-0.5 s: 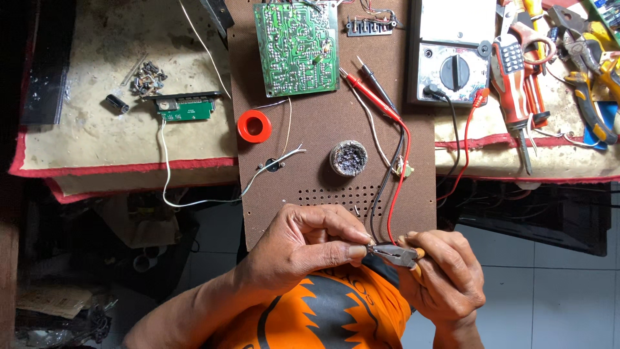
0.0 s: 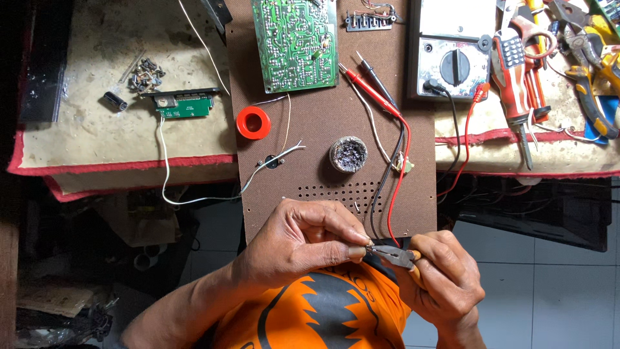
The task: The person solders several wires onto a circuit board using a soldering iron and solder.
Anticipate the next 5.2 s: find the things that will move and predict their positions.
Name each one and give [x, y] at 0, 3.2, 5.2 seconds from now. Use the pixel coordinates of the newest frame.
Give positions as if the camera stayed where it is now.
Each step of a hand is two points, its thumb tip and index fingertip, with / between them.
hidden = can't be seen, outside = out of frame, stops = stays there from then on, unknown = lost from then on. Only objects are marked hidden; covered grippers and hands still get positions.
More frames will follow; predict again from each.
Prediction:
pliers with orange-yellow handles: [401, 257] hidden [586, 88]
right hand: [395, 256]/[418, 270] [462, 191]/[472, 149] unknown

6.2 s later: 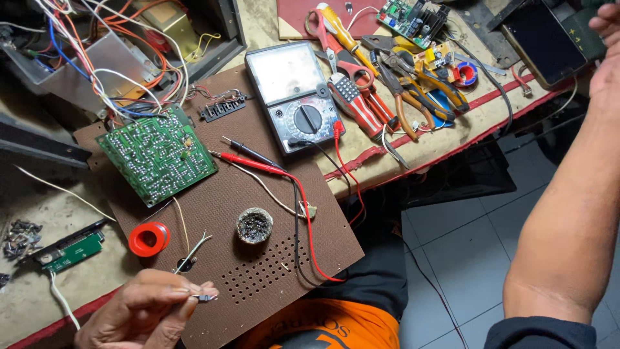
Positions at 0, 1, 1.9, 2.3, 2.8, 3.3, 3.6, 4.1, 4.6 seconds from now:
pliers with orange-yellow handles: [400, 94] [403, 90] [431, 105] [410, 168] [357, 324] [294, 318] [293, 319] [294, 316] [293, 313]
small black electronic component: [204, 298] [207, 289] [208, 285] [205, 276] [220, 289] [229, 315] [238, 310] [239, 309] [236, 304]
left hand: [192, 304]/[187, 295] [195, 294]/[190, 284] [200, 288]/[193, 286] [198, 281]/[191, 280] [213, 298]/[202, 303] [217, 339]/[215, 342] outside/[229, 339] outside/[235, 337] [230, 337]/[230, 330]
right hand: outside [413, 114]/[411, 94] [445, 107]/[439, 114] unknown

